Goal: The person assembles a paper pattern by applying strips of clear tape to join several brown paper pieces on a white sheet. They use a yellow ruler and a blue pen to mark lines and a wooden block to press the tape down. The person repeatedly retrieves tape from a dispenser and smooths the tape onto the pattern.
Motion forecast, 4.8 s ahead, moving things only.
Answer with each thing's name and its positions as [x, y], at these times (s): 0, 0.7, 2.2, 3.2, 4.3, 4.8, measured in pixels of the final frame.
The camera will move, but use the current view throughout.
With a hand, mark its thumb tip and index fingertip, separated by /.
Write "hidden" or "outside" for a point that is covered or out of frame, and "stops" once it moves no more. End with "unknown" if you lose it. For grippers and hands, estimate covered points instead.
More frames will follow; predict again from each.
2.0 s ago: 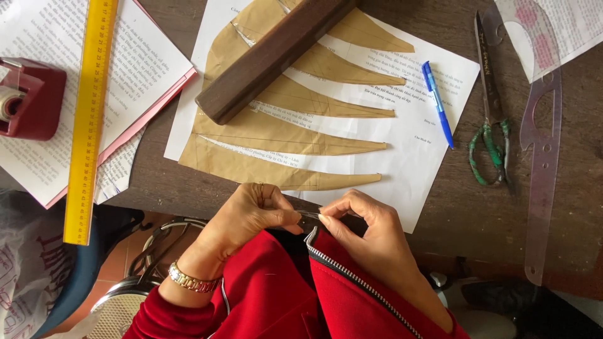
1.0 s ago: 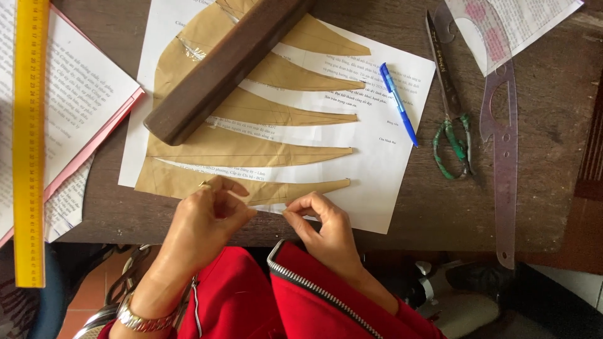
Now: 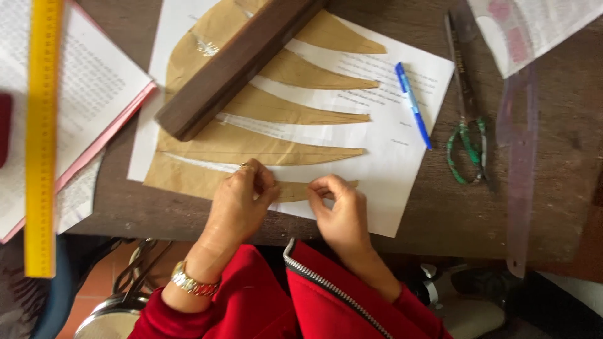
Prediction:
left hand: [279, 192]/[270, 188] [277, 195]/[268, 188] [272, 187]/[266, 185] [276, 183]/[263, 179] [287, 211]/[301, 181] [294, 204]/[330, 185]
right hand: [309, 190]/[310, 189] [308, 193]/[309, 190] [304, 186]/[305, 186] [303, 183]/[305, 184] [326, 181]/[338, 165] [378, 204]/[371, 186]

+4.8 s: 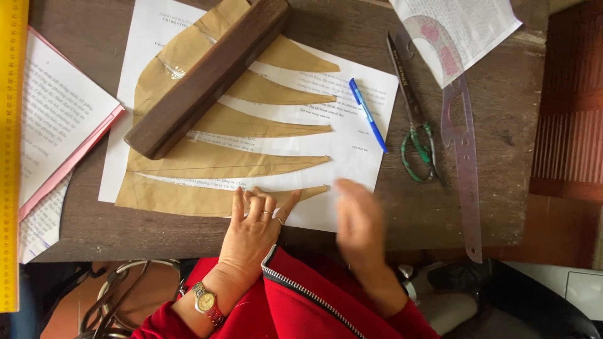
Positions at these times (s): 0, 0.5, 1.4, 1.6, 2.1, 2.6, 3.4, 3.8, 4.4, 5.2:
clear tape strip: hidden hidden hidden hidden hidden outside outside outside [110, 183] [262, 204]
left hand: [268, 211]/[300, 190] [241, 227]/[264, 190] outside outside outside outside outside outside [70, 202]/[76, 205] [238, 218]/[234, 217]
right hand: [343, 203]/[336, 187] [354, 200]/[353, 175] outside outside outside outside outside outside [142, 170]/[143, 169] [281, 190]/[283, 184]

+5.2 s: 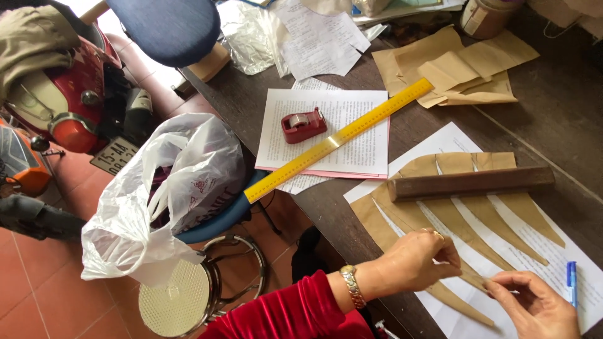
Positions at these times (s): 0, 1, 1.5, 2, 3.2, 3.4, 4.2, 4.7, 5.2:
clear tape strip: [473, 278] [520, 313] [516, 302] [491, 306] [485, 310] [482, 310] [484, 310] hidden hidden
left hand: [457, 270]/[452, 267] [501, 304]/[499, 298] [498, 288]/[507, 277] [474, 295]/[481, 288] [470, 301]/[469, 293] [469, 300]/[467, 292] [470, 302]/[466, 285] [465, 301]/[481, 299] [394, 227]/[407, 220]
right hand: [489, 282]/[493, 280] [538, 325]/[546, 326] [532, 314]/[553, 299] [510, 317]/[524, 305] [499, 321]/[511, 312] [497, 320]/[509, 311] [494, 318]/[515, 323] [488, 317]/[509, 324] [503, 261]/[510, 256]

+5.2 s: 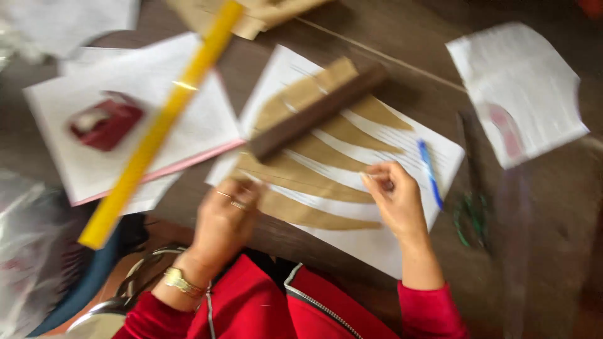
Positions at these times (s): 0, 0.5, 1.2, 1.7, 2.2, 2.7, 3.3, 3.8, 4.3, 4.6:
clear tape strip: hidden hidden [113, 82] [130, 88] [134, 96] [138, 107] [281, 158] [385, 194] [373, 215] [373, 203]
left hand: [254, 203]/[262, 190] [108, 142]/[64, 102] [100, 134]/[76, 102] [133, 93]/[128, 91] [133, 71]/[137, 76] [137, 116]/[126, 113] [280, 166]/[286, 164] [367, 194]/[367, 189] [358, 211]/[357, 209] [354, 201]/[357, 183]
right hand: [361, 180]/[366, 172] [93, 93]/[95, 92] [120, 79]/[131, 74] [129, 84]/[132, 83] [121, 75]/[123, 72] [136, 100]/[143, 98] [310, 162]/[310, 151] [396, 197]/[401, 191] [386, 217]/[393, 203] [385, 205]/[388, 198]

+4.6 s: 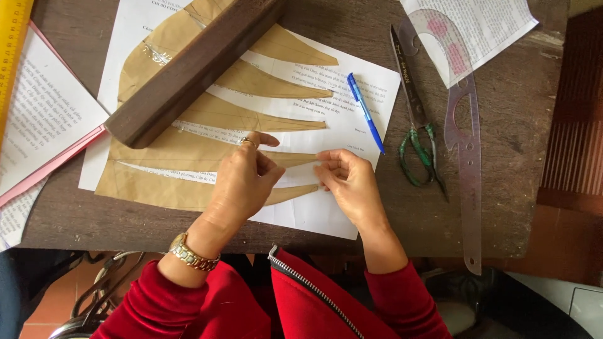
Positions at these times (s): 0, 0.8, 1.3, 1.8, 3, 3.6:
left hand: [277, 173]/[276, 150] [280, 167]/[276, 154] [281, 168]/[276, 156] [281, 155]/[278, 155] outside outside
right hand: [314, 169]/[318, 158] [316, 162]/[316, 158] [315, 161]/[316, 158] [316, 159]/[324, 156] outside outside

